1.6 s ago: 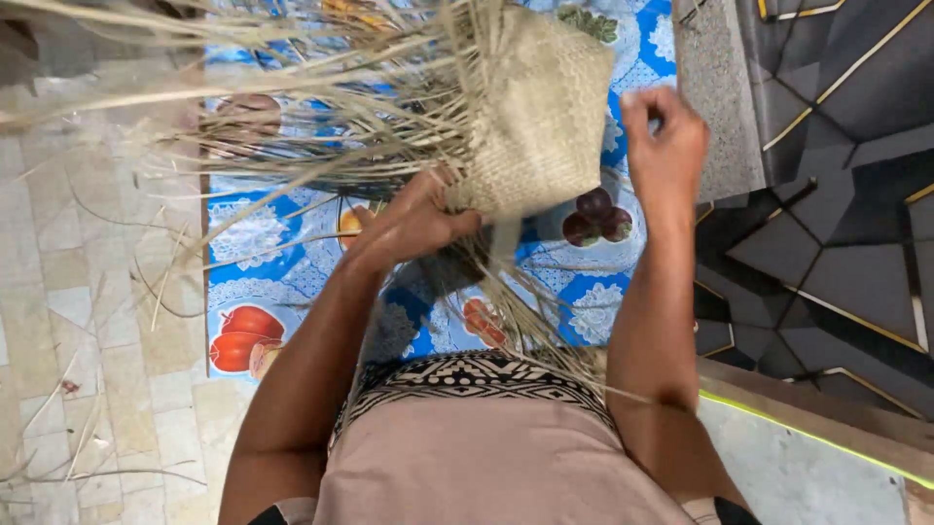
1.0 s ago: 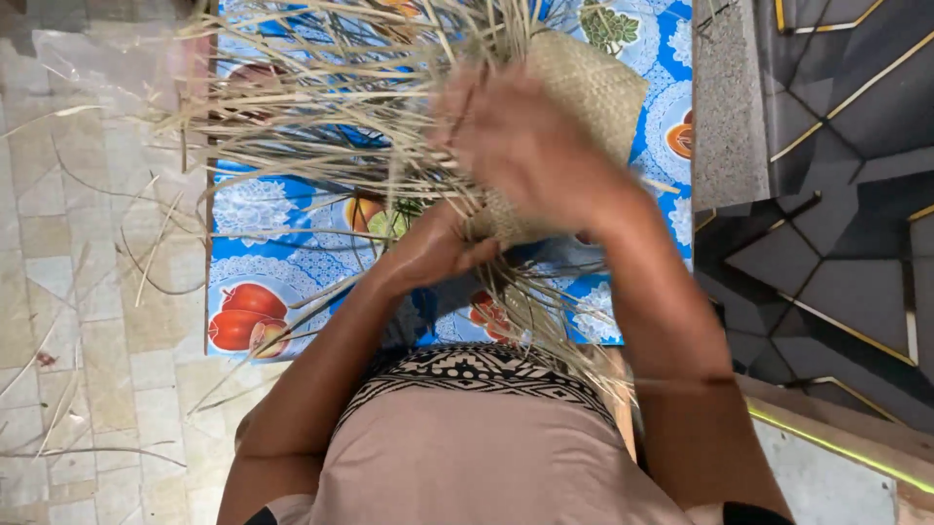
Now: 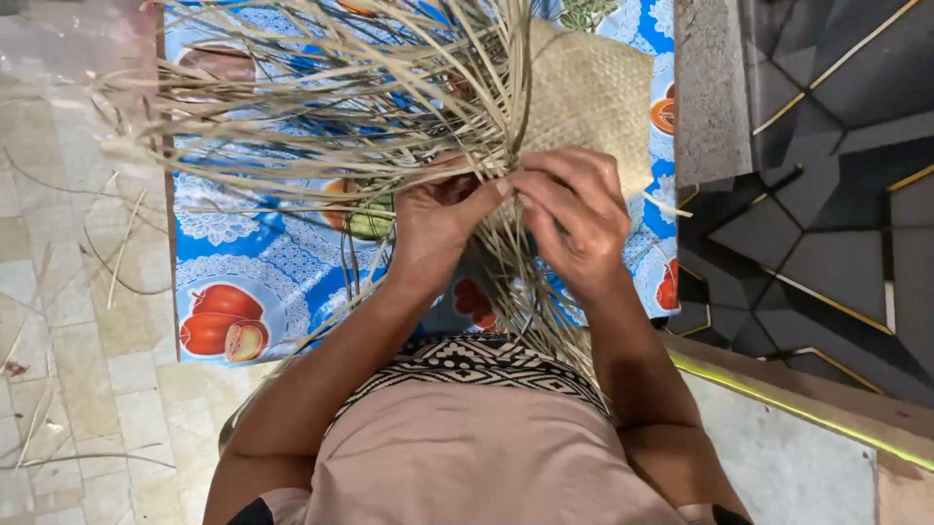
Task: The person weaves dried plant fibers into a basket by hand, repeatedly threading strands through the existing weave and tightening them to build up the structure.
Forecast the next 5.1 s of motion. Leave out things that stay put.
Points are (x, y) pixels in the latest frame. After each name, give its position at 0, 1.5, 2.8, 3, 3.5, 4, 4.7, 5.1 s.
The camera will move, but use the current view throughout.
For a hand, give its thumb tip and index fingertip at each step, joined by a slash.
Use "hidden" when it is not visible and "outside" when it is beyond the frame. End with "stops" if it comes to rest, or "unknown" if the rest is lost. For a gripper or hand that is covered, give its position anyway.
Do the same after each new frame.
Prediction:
partly woven straw basket with loose strands: (562, 117) (529, 127) (533, 130) (527, 130) (527, 129) (538, 124) (524, 119) (521, 119)
left hand: (514, 165)/(503, 184) (288, 167)/(286, 178) (457, 219)/(470, 217) (453, 209)/(466, 205) (447, 214)/(466, 209) (466, 214)/(477, 202) (456, 196)/(461, 190) (453, 189)/(459, 190)
right hand: (519, 189)/(508, 176) (529, 129)/(532, 118) (481, 199)/(472, 200) (463, 213)/(455, 184) (468, 207)/(468, 203) (467, 195)/(467, 188) (465, 167)/(455, 149) (461, 240)/(454, 229)

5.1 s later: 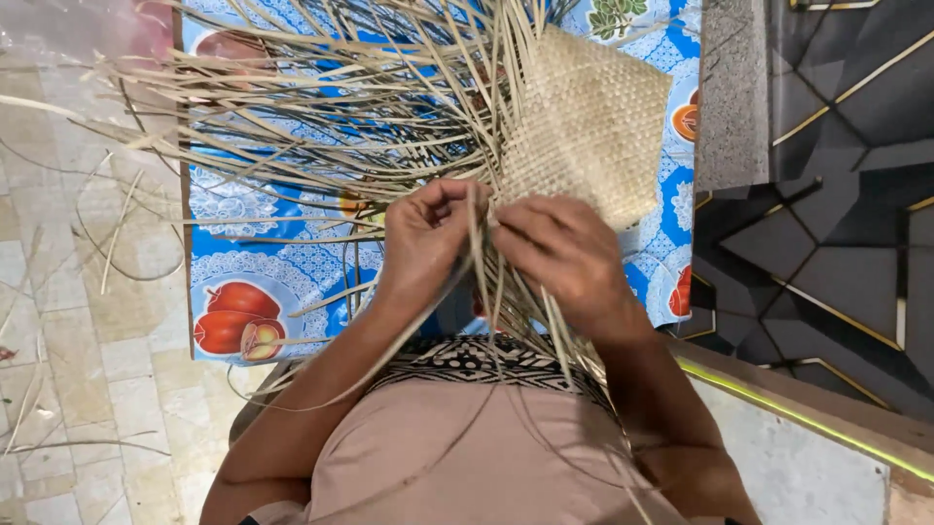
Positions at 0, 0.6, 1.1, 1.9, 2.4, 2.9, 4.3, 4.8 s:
partly woven straw basket with loose strands: (562, 128) (581, 135) (575, 138) (572, 136) (571, 131) (570, 132) (589, 123) (599, 115)
left hand: (485, 196)/(491, 197) (514, 218)/(514, 216) (503, 197)/(502, 206) (509, 214)/(504, 212) (501, 203)/(497, 211) (516, 185)/(504, 200) (484, 240)/(470, 170) (513, 203)/(539, 176)
right hand: (497, 251)/(487, 238) (496, 164)/(481, 144) (504, 271)/(498, 252) (499, 179)/(495, 177) (497, 197)/(501, 188) (513, 251)/(499, 233) (660, 228)/(737, 198) (525, 268)/(557, 250)

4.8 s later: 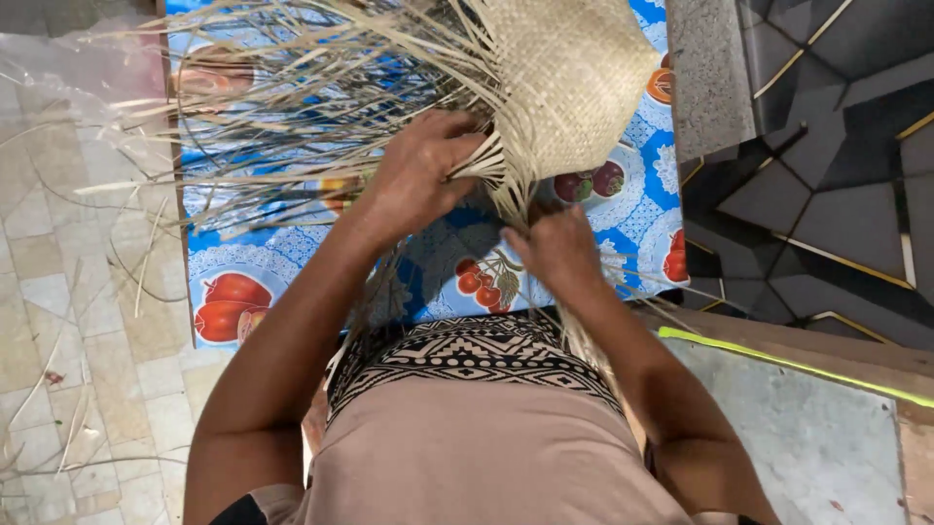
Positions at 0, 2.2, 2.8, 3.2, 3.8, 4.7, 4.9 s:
partly woven straw basket with loose strands: (552, 80) hidden (548, 60) (543, 43) (547, 28) stops
left hand: (480, 176)/(499, 144) (461, 181)/(449, 153) (490, 152)/(471, 169) (483, 123)/(481, 123) (482, 103)/(459, 94) (461, 99)/(466, 102) (463, 104)/(463, 114)

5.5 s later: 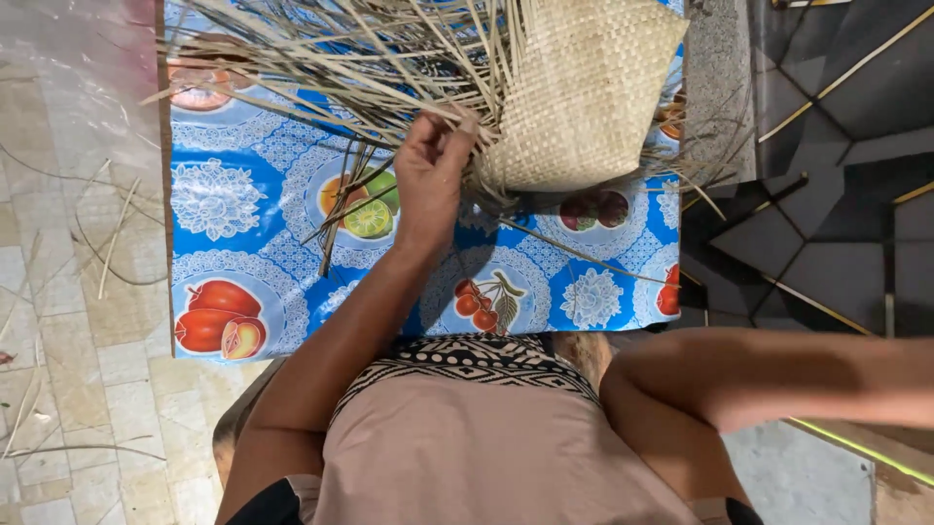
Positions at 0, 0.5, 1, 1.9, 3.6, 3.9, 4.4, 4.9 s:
partly woven straw basket with loose strands: (572, 88) (593, 81) (585, 86) (584, 94) (575, 80) (585, 90) (582, 92) (591, 89)
left hand: (477, 120)/(473, 122) (496, 149)/(495, 143) (386, 28)/(355, 13) (472, 183)/(468, 167) (488, 142)/(495, 150) (500, 160)/(510, 165) (497, 157)/(513, 156) (506, 158)/(519, 160)

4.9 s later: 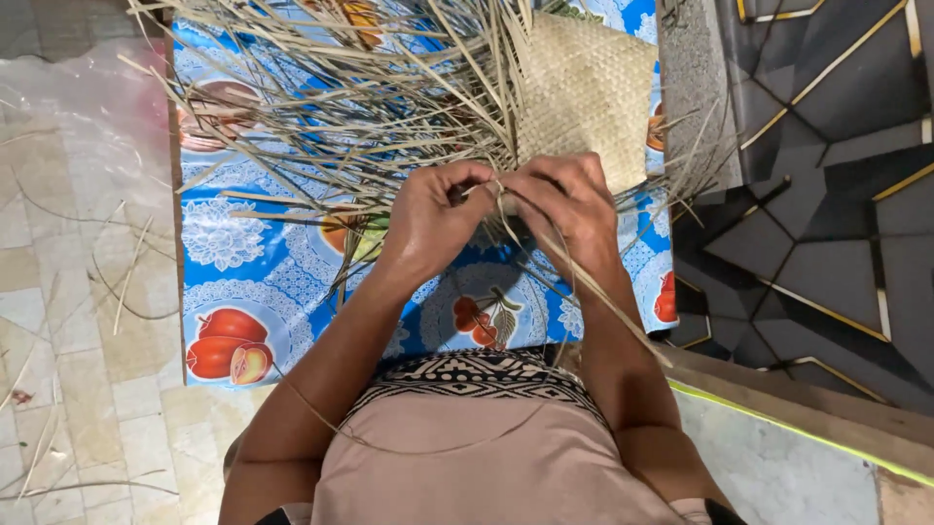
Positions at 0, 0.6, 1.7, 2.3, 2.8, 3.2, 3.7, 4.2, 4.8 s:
left hand: (492, 181)/(505, 182) (491, 187)/(501, 175) (494, 188)/(506, 184) (494, 184)/(501, 186) (498, 173)/(497, 165) (513, 177)/(516, 181) (503, 174)/(503, 167) (500, 174)/(501, 173) (501, 174)/(489, 207)
right hand: (511, 195)/(502, 180) (494, 161)/(503, 160) (502, 180)/(492, 172) (499, 158)/(485, 135) (512, 203)/(504, 197) (521, 164)/(502, 157) (512, 169)/(505, 163) (512, 211)/(503, 203) (512, 202)/(498, 197)

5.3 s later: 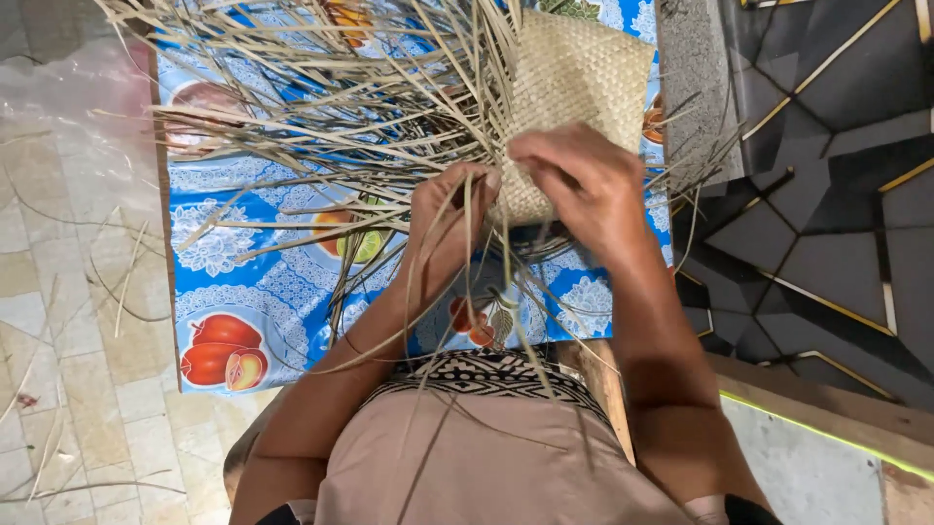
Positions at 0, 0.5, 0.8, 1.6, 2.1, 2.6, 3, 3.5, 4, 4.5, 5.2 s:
partly woven straw basket with loose strands: (560, 111) (542, 109) (550, 108) (560, 107) (549, 97) (558, 103) (556, 109) (560, 114) (550, 113) (548, 110) (558, 108)
left hand: (496, 171)/(500, 192) (482, 175)/(480, 181) (488, 174)/(487, 169) (489, 165)/(484, 176) (406, 104)/(416, 101) (465, 162)/(446, 145) (481, 174)/(466, 178) (501, 196)/(485, 242) (495, 178)/(488, 202) (493, 180)/(482, 180) (495, 167)/(476, 125)

